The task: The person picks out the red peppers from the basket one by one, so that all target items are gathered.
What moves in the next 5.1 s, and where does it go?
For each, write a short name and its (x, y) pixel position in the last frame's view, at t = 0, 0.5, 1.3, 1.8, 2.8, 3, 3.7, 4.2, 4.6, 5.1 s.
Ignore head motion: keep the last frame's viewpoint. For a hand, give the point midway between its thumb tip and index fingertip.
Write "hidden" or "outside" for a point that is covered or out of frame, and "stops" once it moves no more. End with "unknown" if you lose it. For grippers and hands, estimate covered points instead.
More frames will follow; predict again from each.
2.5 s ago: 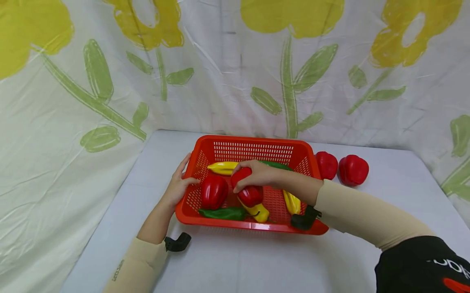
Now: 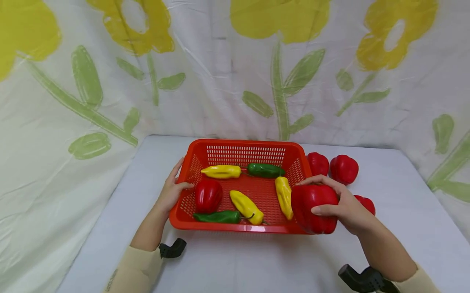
red bell pepper: (314, 208) (336, 216) (345, 236) (347, 243) (338, 246) (338, 248) (335, 249) (332, 252) (330, 253) (329, 254)
right hand: (304, 197) (326, 203) (336, 221) (337, 228) (327, 232) (327, 233) (325, 233) (321, 237) (320, 239) (319, 240)

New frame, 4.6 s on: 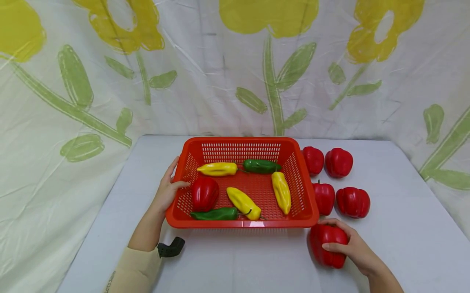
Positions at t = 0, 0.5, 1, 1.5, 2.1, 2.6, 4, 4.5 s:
right hand: (317, 232) (316, 233) (318, 232) (318, 231) (318, 234) (325, 225) (308, 183) (280, 171)

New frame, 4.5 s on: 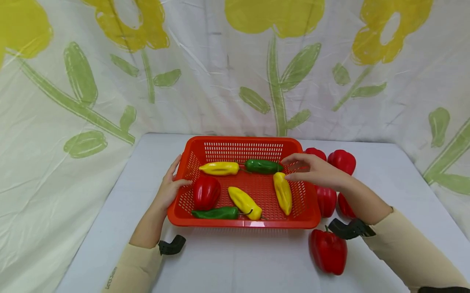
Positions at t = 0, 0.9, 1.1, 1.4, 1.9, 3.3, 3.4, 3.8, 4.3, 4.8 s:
right hand: (282, 172) (246, 162) (237, 162) (225, 167) (213, 172) (191, 189) (190, 190) (190, 190) (190, 188) (194, 187)

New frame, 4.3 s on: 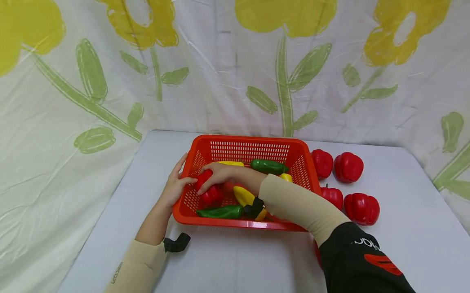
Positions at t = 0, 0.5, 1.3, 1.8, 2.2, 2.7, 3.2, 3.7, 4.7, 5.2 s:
red bell pepper: (210, 189) (214, 186) (228, 184) (238, 180) (247, 182) (264, 180) (279, 184) (299, 195) (339, 232) (361, 249)
right hand: (195, 186) (199, 186) (213, 183) (223, 175) (233, 174) (249, 171) (265, 174) (286, 187) (326, 219) (349, 234)

